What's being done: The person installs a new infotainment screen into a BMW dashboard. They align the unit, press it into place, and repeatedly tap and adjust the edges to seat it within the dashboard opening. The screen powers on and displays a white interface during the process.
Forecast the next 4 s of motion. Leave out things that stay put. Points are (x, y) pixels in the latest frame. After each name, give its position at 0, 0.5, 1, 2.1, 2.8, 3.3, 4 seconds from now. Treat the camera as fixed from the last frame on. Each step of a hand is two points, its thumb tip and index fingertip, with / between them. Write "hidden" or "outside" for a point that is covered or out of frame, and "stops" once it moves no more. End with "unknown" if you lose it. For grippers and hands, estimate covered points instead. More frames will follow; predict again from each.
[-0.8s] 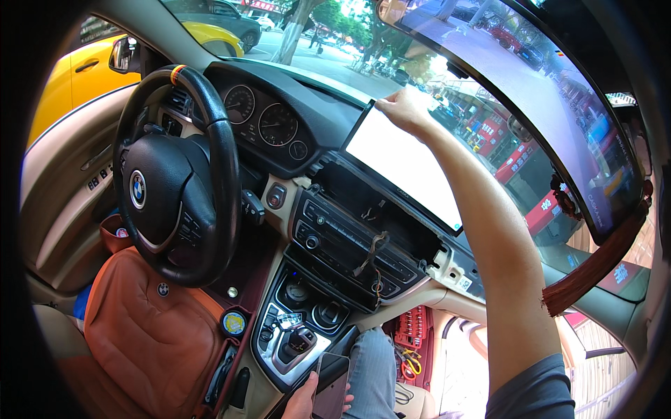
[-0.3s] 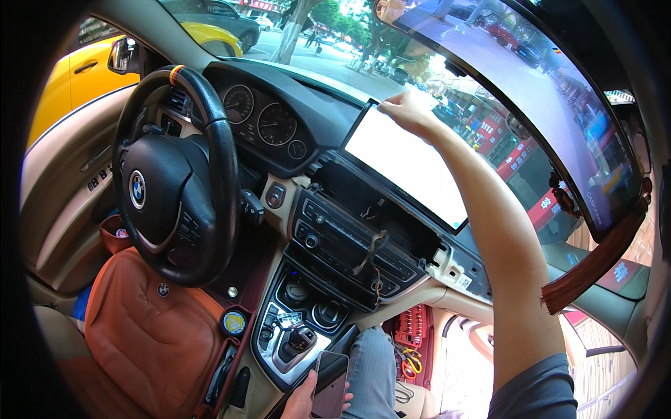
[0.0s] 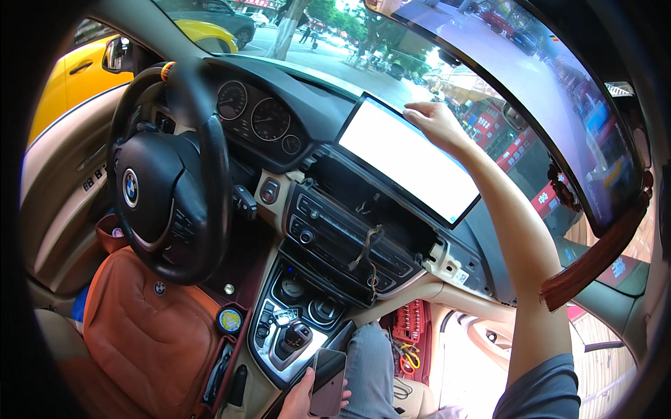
black smartphone: (327, 382) (328, 382) (331, 384) (345, 384) (342, 384) (344, 389) (348, 390)
left hand: (311, 370)/(337, 375) (313, 370)/(339, 377) (314, 370)/(343, 379) (332, 373)/(353, 376) (324, 371)/(351, 375) (325, 374)/(351, 378) (335, 376)/(358, 380)
right hand: (405, 111)/(405, 108) (412, 205)/(403, 186) (386, 263)/(383, 238) (383, 267)/(383, 243) (383, 267)/(383, 242) (423, 319)/(430, 306) (437, 311)/(439, 307)

